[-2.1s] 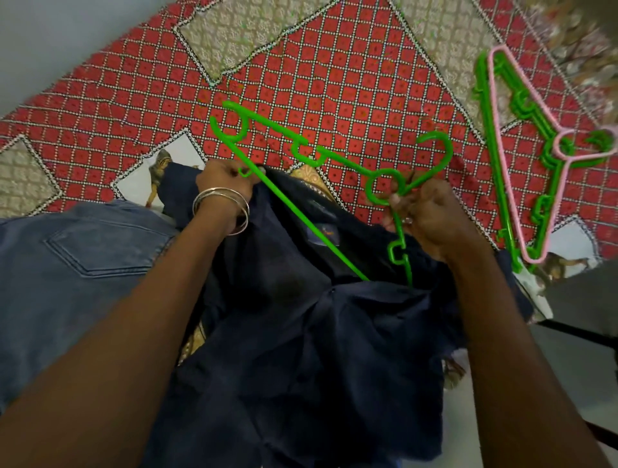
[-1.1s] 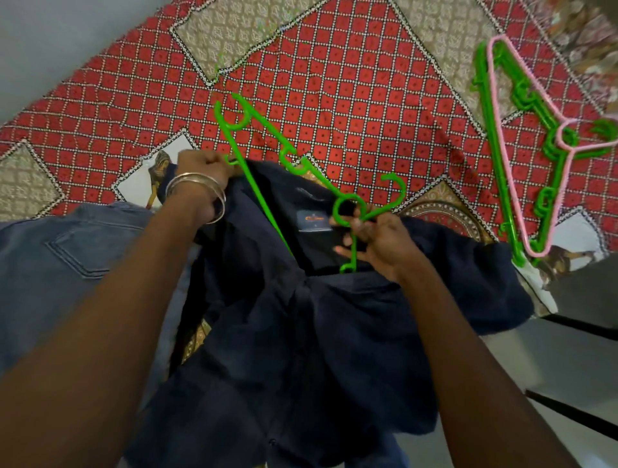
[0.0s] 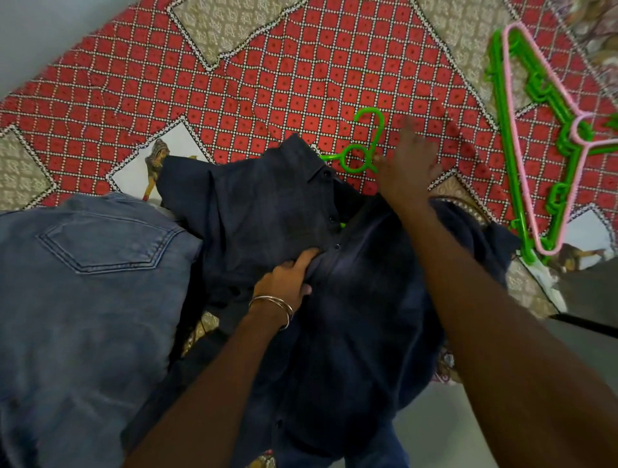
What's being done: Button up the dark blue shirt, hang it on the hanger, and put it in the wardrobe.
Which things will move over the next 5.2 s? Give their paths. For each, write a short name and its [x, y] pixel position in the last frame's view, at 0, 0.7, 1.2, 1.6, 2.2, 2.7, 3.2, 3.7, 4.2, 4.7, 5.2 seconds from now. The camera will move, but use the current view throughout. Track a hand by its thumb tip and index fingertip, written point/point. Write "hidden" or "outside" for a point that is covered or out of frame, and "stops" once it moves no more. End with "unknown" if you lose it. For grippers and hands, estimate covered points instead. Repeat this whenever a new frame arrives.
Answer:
dark blue checked shirt: [323, 299] [307, 331] [306, 327] [316, 307] [315, 299] [312, 306] [315, 307] [326, 302] stops
green plastic hanger: [354, 162] [350, 198] [352, 198] [345, 153] [348, 148] stops
left hand: [308, 287]/[317, 243] [293, 300]/[281, 276] [335, 197]/[330, 180] [331, 153]/[321, 146] [300, 194]/[290, 199] [312, 262]/[309, 260] [317, 252]/[312, 253] [337, 224]/[338, 230] [336, 229]/[339, 232] [332, 228]/[334, 229] [335, 227]/[339, 228]
right hand: [374, 158]/[403, 123] [385, 297]/[391, 292] [352, 268]/[368, 257] [356, 243]/[358, 223] [364, 257]/[374, 264] [341, 277]/[351, 276] [342, 248]/[349, 241] [346, 240]/[346, 230] [347, 235]/[345, 227] [351, 232]/[348, 230] [344, 235]/[344, 229]

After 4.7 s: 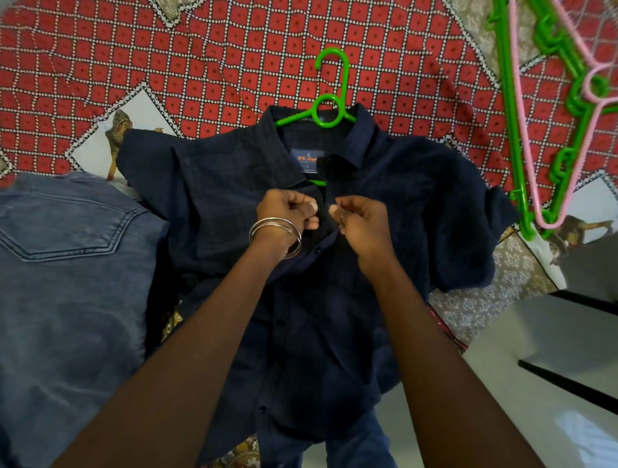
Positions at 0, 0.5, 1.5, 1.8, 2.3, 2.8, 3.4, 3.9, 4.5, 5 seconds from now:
dark blue checked shirt: [309, 285] [308, 285] [314, 283] [311, 285] [312, 276] [310, 270] stops
left hand: [312, 205]/[314, 207] [316, 204]/[319, 205] [309, 203]/[308, 205] [299, 200]/[302, 189] [302, 182]/[303, 169] [312, 127]/[306, 139] [321, 135]/[320, 149] [331, 138]/[326, 143] [316, 141]/[305, 163] [320, 146]/[302, 150]
right hand: [333, 209]/[329, 207] [325, 213]/[325, 206] [323, 213]/[321, 214] [328, 209]/[319, 209] [329, 172]/[326, 150] [332, 161]/[332, 153] [335, 146]/[333, 143] [333, 138]/[328, 135] [328, 158]/[332, 149] [320, 161]/[320, 149]

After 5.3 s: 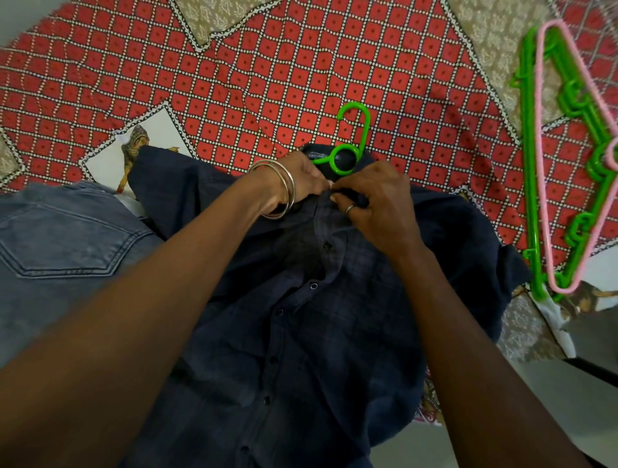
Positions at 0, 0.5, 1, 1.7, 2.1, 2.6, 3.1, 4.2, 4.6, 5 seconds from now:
dark blue checked shirt: [314, 309] [310, 310] [310, 307] [307, 309] [306, 308] [307, 308] [309, 310] [305, 302] [296, 304] [295, 276]
green plastic hanger: [344, 160] [344, 160] [344, 160] [344, 160] [344, 160] [344, 160] [344, 160] [344, 160] [342, 164] [347, 101]
left hand: [328, 182]/[328, 189] [329, 189]/[322, 188] [322, 174]/[313, 191] [332, 189]/[331, 190] [335, 197]/[328, 189] [327, 177]/[320, 195] [331, 177]/[322, 199] [291, 193]/[278, 153] [228, 176]/[224, 146] [247, 133]/[233, 113]
right hand: [335, 195]/[333, 187] [331, 197]/[334, 188] [331, 187]/[335, 181] [345, 189]/[339, 187] [340, 184]/[337, 188] [338, 185]/[354, 163] [329, 191]/[334, 192] [362, 165]/[363, 166] [341, 159]/[363, 151] [358, 85]/[362, 85]

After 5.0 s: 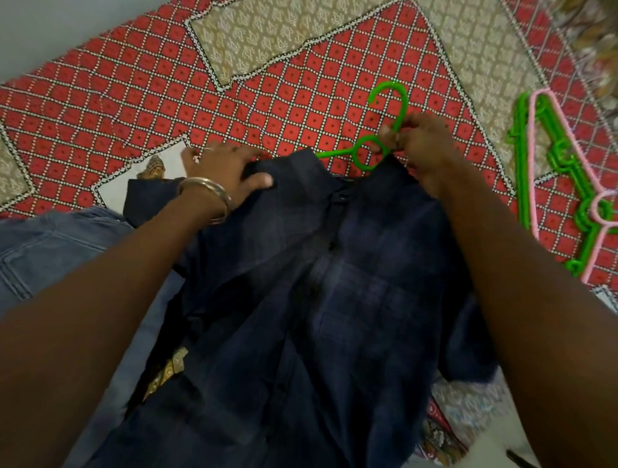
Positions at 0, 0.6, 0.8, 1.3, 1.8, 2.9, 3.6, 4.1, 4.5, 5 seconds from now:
dark blue checked shirt: [309, 314] [320, 289] [326, 285] [323, 293] [324, 303] [339, 338] hidden hidden hidden hidden
green plastic hanger: [368, 154] [383, 106] [388, 118] [382, 141] [382, 141] [483, 159] hidden hidden hidden hidden
left hand: [270, 175]/[256, 154] [304, 156]/[266, 102] [293, 213]/[240, 141] [278, 230]/[260, 209] [281, 240]/[274, 213] [188, 151]/[197, 126] unknown
right hand: [377, 140]/[381, 139] [392, 92]/[407, 80] [403, 98]/[414, 91] [365, 253]/[391, 242] [379, 237]/[389, 249] [491, 134]/[506, 144] unknown

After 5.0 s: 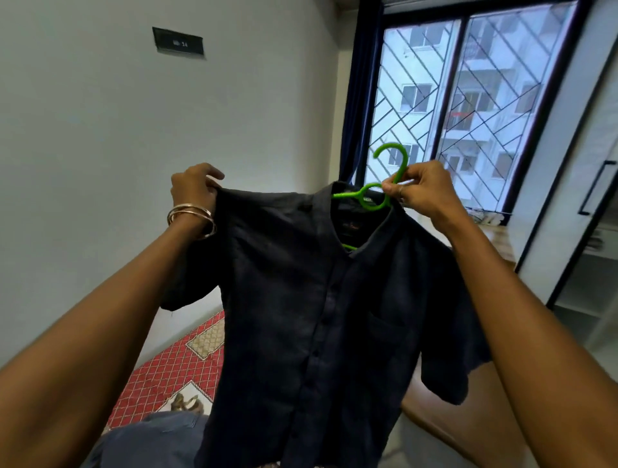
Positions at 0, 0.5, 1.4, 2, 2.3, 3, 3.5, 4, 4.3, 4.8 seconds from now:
dark blue checked shirt: [323, 328] [357, 338] outside outside outside outside outside outside outside outside
green plastic hanger: [373, 197] [431, 210] outside outside outside outside outside outside outside outside
left hand: [202, 192]/[220, 179] [280, 184]/[284, 179] outside outside outside outside outside outside outside outside
right hand: [380, 190]/[386, 185] [446, 201]/[448, 200] outside outside outside outside outside outside outside outside

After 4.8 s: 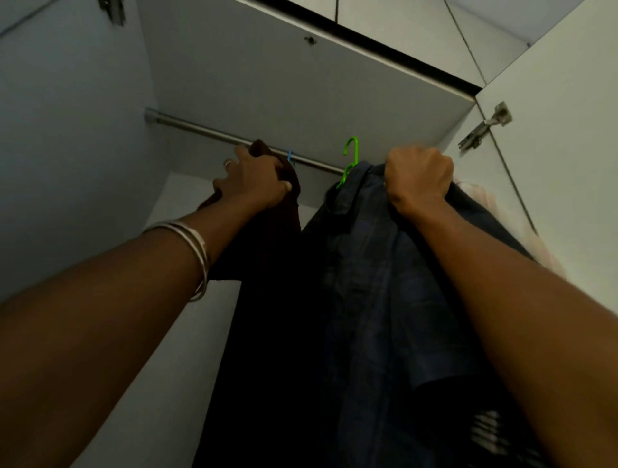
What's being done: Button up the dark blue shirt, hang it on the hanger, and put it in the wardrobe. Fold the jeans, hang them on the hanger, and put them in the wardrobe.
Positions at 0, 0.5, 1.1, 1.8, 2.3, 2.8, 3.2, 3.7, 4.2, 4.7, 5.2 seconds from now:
dark blue checked shirt: [377, 328] [349, 287] [353, 291] [341, 309] [341, 309] [341, 309] hidden hidden hidden hidden hidden
green plastic hanger: [350, 172] [339, 172] [334, 174] [335, 168] [335, 168] hidden hidden hidden hidden hidden hidden
maroon shirt on a blue hanger: [256, 309] [264, 274] [256, 282] [267, 350] [289, 320] [289, 320] [289, 320] hidden hidden hidden hidden
left hand: [290, 184]/[279, 165] [271, 175]/[264, 162] [281, 159]/[284, 154] [272, 257]/[281, 257] [280, 434]/[300, 397] unknown
right hand: [406, 162]/[403, 163] [368, 174]/[367, 175] [352, 180]/[355, 177] [340, 288]/[346, 303] [406, 413]/[398, 439] unknown

